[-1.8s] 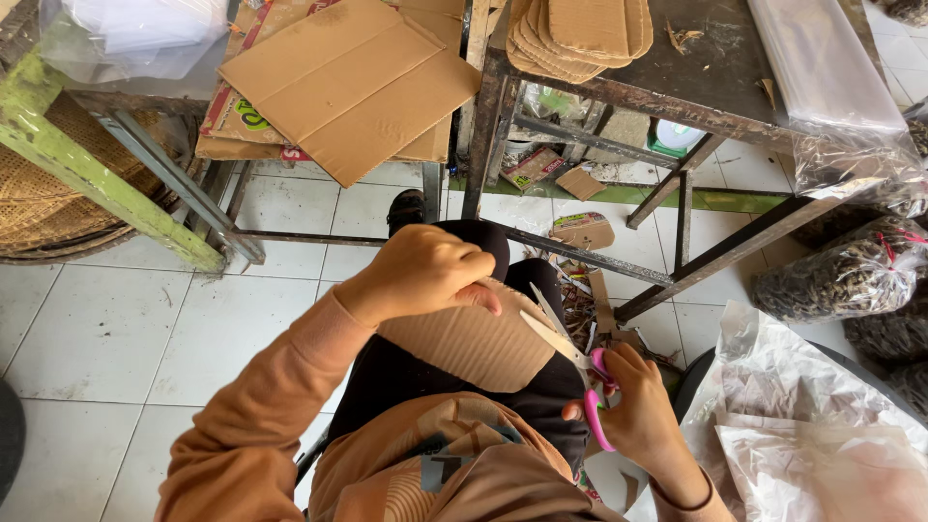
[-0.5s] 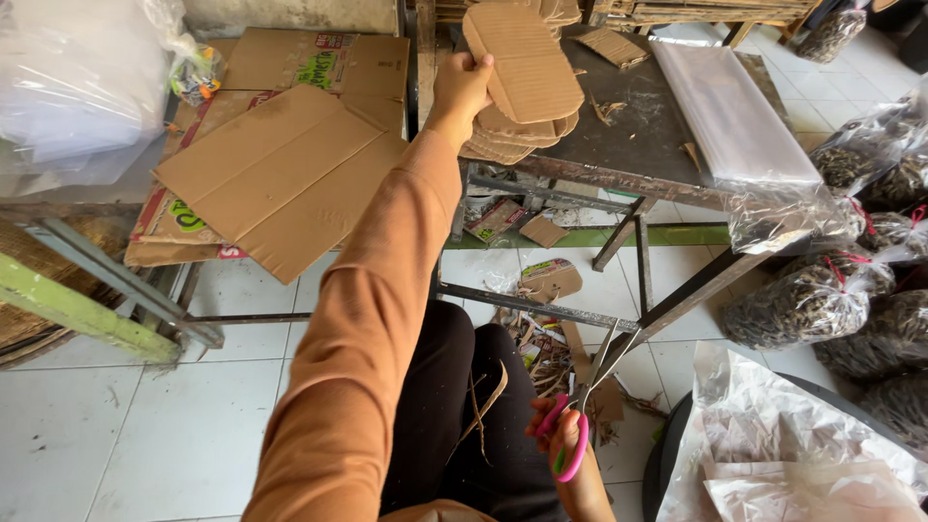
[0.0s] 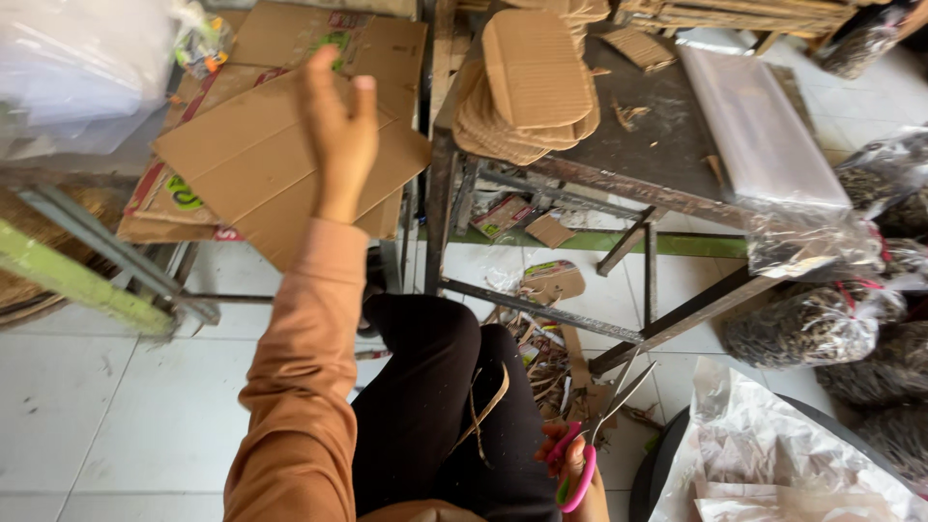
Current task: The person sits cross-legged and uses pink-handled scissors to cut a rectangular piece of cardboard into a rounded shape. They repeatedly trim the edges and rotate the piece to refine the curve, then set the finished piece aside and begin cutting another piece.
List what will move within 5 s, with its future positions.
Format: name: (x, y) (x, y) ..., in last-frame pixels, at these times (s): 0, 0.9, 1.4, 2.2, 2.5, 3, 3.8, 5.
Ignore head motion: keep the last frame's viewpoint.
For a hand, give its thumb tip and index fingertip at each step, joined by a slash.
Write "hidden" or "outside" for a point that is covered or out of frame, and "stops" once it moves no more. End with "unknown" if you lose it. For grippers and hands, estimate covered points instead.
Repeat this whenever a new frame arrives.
pink-handled scissors: (593, 426) (521, 454) (479, 475) (555, 457) (603, 472) (514, 514) outside (400, 431)
creased brown cardboard sheet: (283, 167) (266, 189) (198, 196) (342, 298) (426, 333) (204, 299) (332, 292) (325, 291)
left hand: (363, 82)/(333, 52) (282, 271)/(282, 254) (267, 327)/(281, 304) (439, 500)/(440, 498) outside/(424, 495) (347, 452)/(349, 437) (374, 456)/(388, 438) (352, 386)/(363, 372)
right hand: (583, 440)/(551, 429) (499, 479)/(481, 462) (454, 521)/(440, 490) (494, 500)/(487, 453) (549, 517)/(531, 457) outside/(463, 521) outside (394, 459)/(388, 453)

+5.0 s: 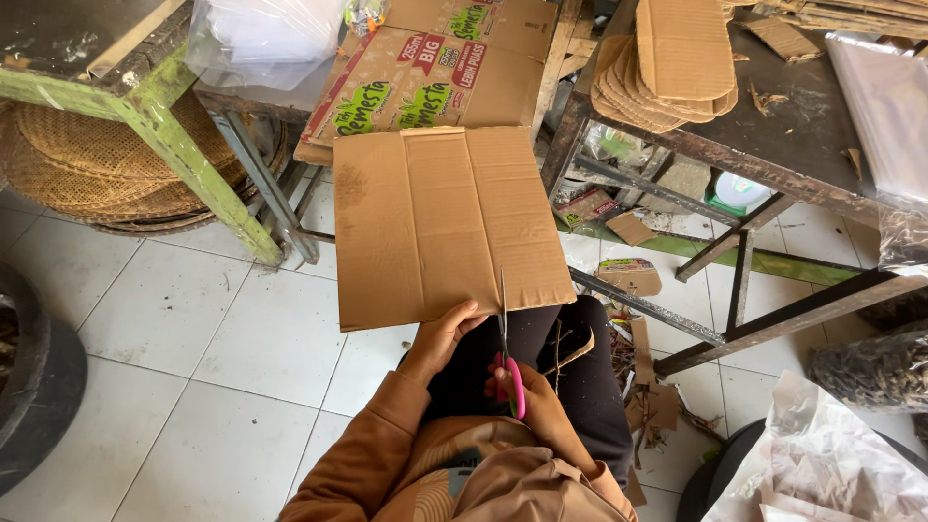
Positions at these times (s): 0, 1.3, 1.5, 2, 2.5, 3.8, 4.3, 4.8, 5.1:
pink-handled scissors: (506, 351) (511, 361) (523, 361) (531, 360) (543, 357) (549, 364) (560, 382) (552, 375) (559, 342)
creased brown cardboard sheet: (450, 225) (454, 222) (475, 220) (481, 213) (498, 217) (527, 198) (383, 147) (462, 170) (513, 189)
left hand: (471, 303)/(479, 295) (476, 317)/(484, 316) (487, 331)/(496, 329) (495, 344)/(504, 341) (503, 356)/(512, 352) (505, 355)/(508, 346) (444, 288)/(447, 277) (463, 335)/(468, 319) (489, 363)/(501, 350)
right hand: (501, 370)/(491, 370) (509, 377)/(499, 390) (517, 378)/(502, 377) (524, 382)/(508, 372) (535, 387)/(511, 380) (566, 383)/(510, 387) (610, 426)/(536, 427) (590, 418)/(526, 412) (597, 382)/(526, 367)

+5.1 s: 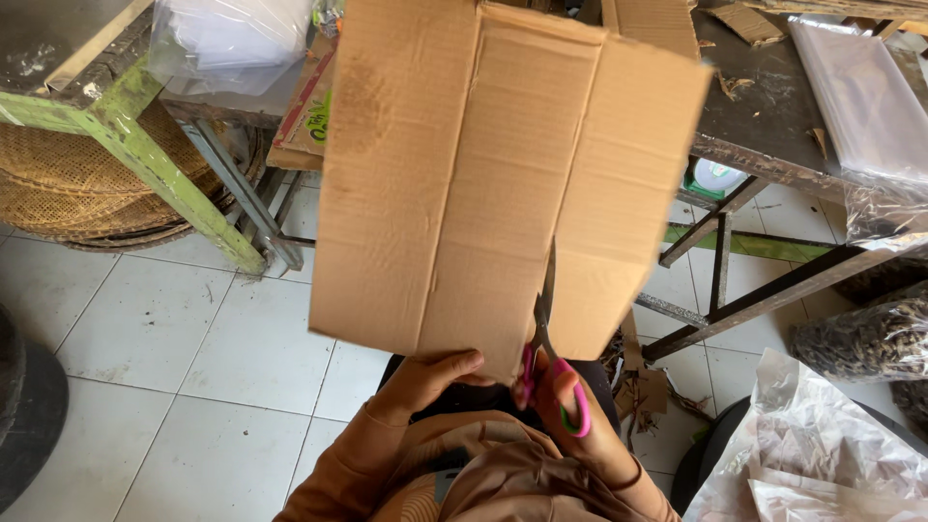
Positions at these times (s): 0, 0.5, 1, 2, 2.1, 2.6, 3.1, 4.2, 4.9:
pink-handled scissors: (542, 336) (569, 332) (592, 333) (596, 320) (597, 317) (586, 300) (592, 288) (604, 277) (613, 273)
creased brown cardboard sheet: (493, 186) (519, 203) (545, 212) (555, 212) (558, 212) (540, 207) (535, 212) (536, 214) (527, 215)
left hand: (475, 360)/(487, 347) (512, 383)/(524, 371) (521, 396)/(535, 387) (522, 390)/(538, 378) (522, 391)/(537, 380) (519, 386)/(531, 373) (518, 383)/(527, 371) (509, 379)/(517, 366) (506, 390)/(514, 376)
right hand: (581, 374)/(511, 362) (578, 357)/(535, 354) (607, 376)/(558, 353) (605, 363)/(568, 361) (605, 348)/(571, 364) (573, 334)/(567, 358) (589, 318)/(573, 345) (607, 300)/(575, 323) (619, 293)/(590, 310)

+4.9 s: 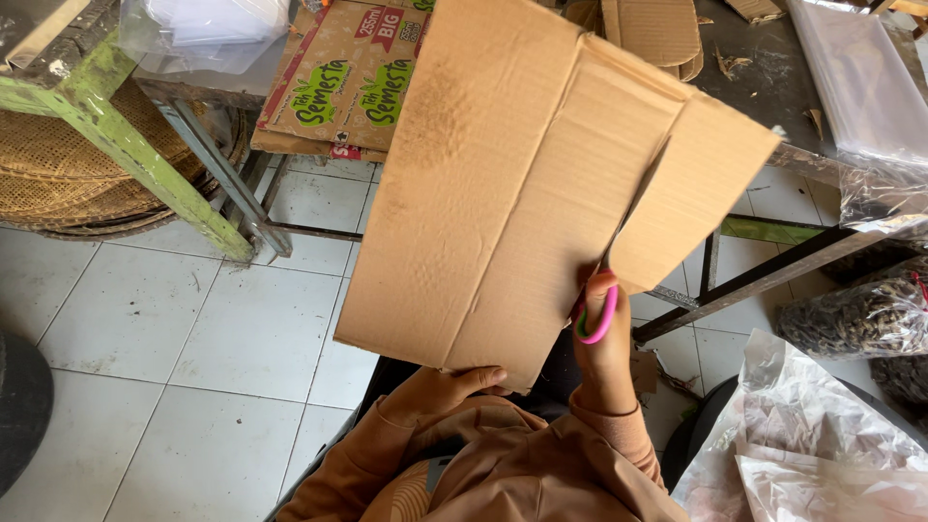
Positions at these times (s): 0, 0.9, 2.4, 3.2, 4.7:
pink-handled scissors: (608, 255) (640, 227) (574, 244) (586, 371) (476, 229)
creased brown cardboard sheet: (519, 196) (534, 202) (459, 160) (475, 199) (438, 96)
left hand: (499, 375)/(507, 361) (501, 375)/(507, 364) (469, 322)/(475, 312) (330, 254)/(342, 237) (318, 136)/(311, 126)
right hand: (614, 276)/(584, 293) (641, 240)/(615, 266) (536, 282)/(539, 270) (576, 393)/(553, 366) (478, 243)/(469, 268)

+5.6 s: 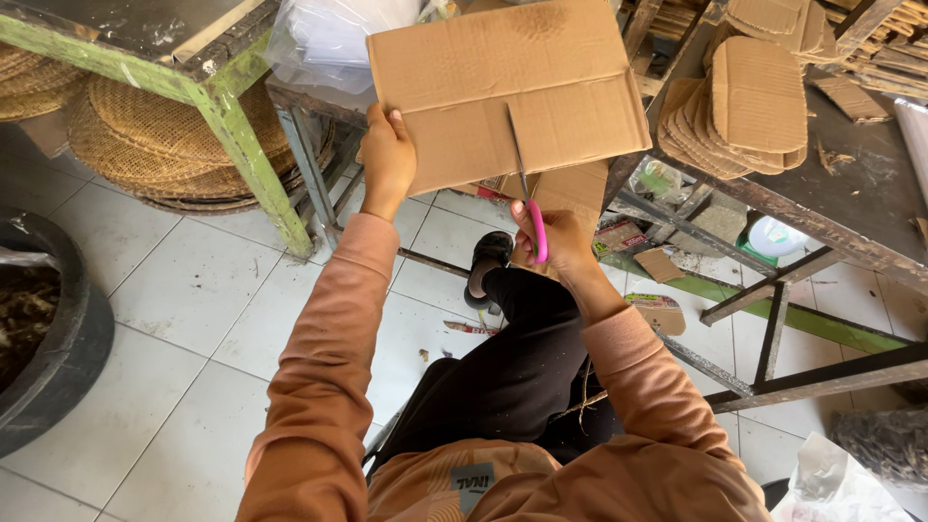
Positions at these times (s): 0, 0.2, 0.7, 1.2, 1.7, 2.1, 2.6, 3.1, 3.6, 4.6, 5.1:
pink-handled scissors: (526, 196) (523, 182) (520, 170) (525, 155) (564, 241) (566, 245) (562, 252) (560, 258) (553, 223) (543, 237) (546, 237)
creased brown cardboard sheet: (505, 91) (516, 99) (507, 96) (523, 103) (494, 118) (533, 162) (515, 169) (514, 150) (556, 162) (529, 179) (526, 190)
left hand: (394, 111)/(389, 107) (399, 114)/(396, 111) (398, 113)/(393, 110) (406, 110)/(399, 107) (385, 91)/(385, 86) (418, 129)/(420, 124) (415, 134)/(416, 116) (394, 125)/(389, 105) (418, 170)/(418, 173) (395, 141)/(386, 153) (401, 139)/(391, 156)
right hand: (518, 204)/(519, 239) (529, 192)/(508, 219) (517, 175)/(508, 212) (519, 166)/(512, 190) (606, 251)/(552, 299) (602, 254)/(552, 296) (602, 254)/(551, 306) (606, 258)/(551, 318) (564, 245)/(537, 273) (552, 267)/(539, 286) (575, 270)/(531, 278)

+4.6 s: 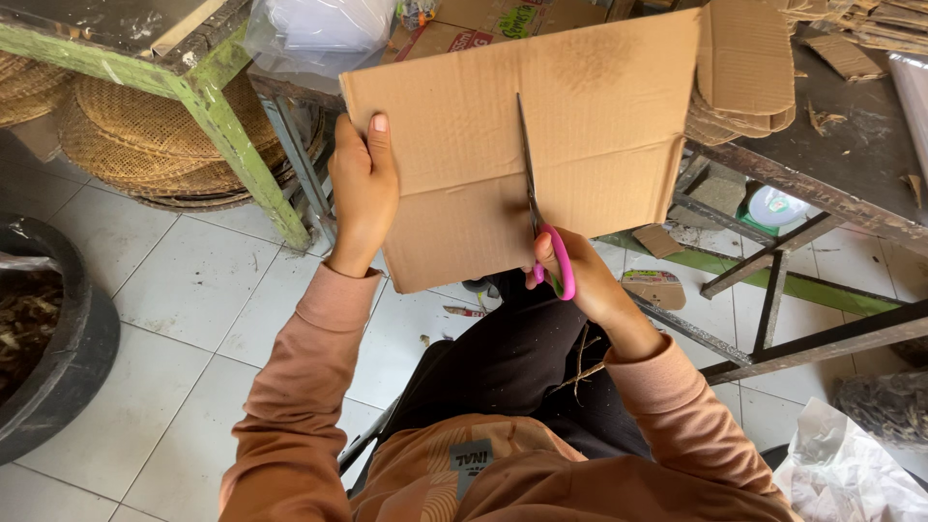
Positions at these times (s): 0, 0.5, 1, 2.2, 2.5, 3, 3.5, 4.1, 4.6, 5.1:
pink-handled scissors: (535, 210) (538, 210) (535, 203) (511, 62) (504, 47) (550, 22) (706, 240) (712, 315) (710, 344) (657, 390)
creased brown cardboard sheet: (519, 152) (517, 164) (507, 167) (454, 94) (445, 75) (415, 55) (470, 159) (525, 190) (600, 327) (582, 314)
cardboard piece with purple print: hidden hidden hidden outside (626, 129) stops
left hand: (382, 119)/(375, 133) (388, 118)/(381, 136) (395, 123)/(389, 125) (412, 40)/(399, 57) (398, 20)/(389, 44) (344, 14)/(353, 27) (407, 138)/(412, 141) (473, 169)/(470, 167) (566, 298)/(572, 292) (541, 274)/(538, 270)
right hand: (544, 239)/(534, 260) (567, 241)/(526, 253) (554, 217)/(520, 241) (508, 57)/(507, 109) (494, 36)/(513, 83) (573, 37)/(517, 80) (717, 270)/(644, 264) (694, 334)/(664, 327) (652, 356)/(666, 350) (637, 399)/(631, 374)

